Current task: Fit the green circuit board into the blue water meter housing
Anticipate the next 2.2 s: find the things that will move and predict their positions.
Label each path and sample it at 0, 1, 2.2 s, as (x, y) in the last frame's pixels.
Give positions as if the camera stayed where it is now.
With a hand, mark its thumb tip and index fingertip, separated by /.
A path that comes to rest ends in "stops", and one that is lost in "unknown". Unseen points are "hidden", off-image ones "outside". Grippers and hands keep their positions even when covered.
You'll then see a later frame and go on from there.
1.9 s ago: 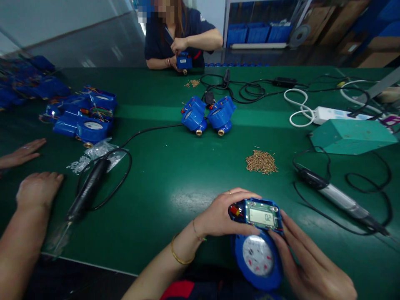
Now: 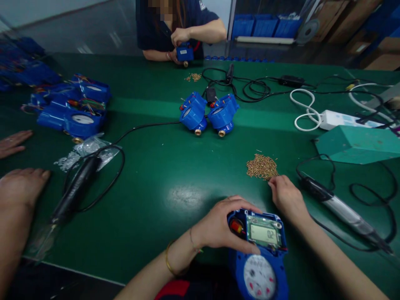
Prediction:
green circuit board with LCD: (264, 232) (267, 240) (267, 241)
left hand: (262, 257)/(265, 216) (263, 262)/(255, 207) (263, 265)/(257, 206)
right hand: (271, 182)/(272, 185) (246, 213)/(255, 218) (277, 182)/(277, 184)

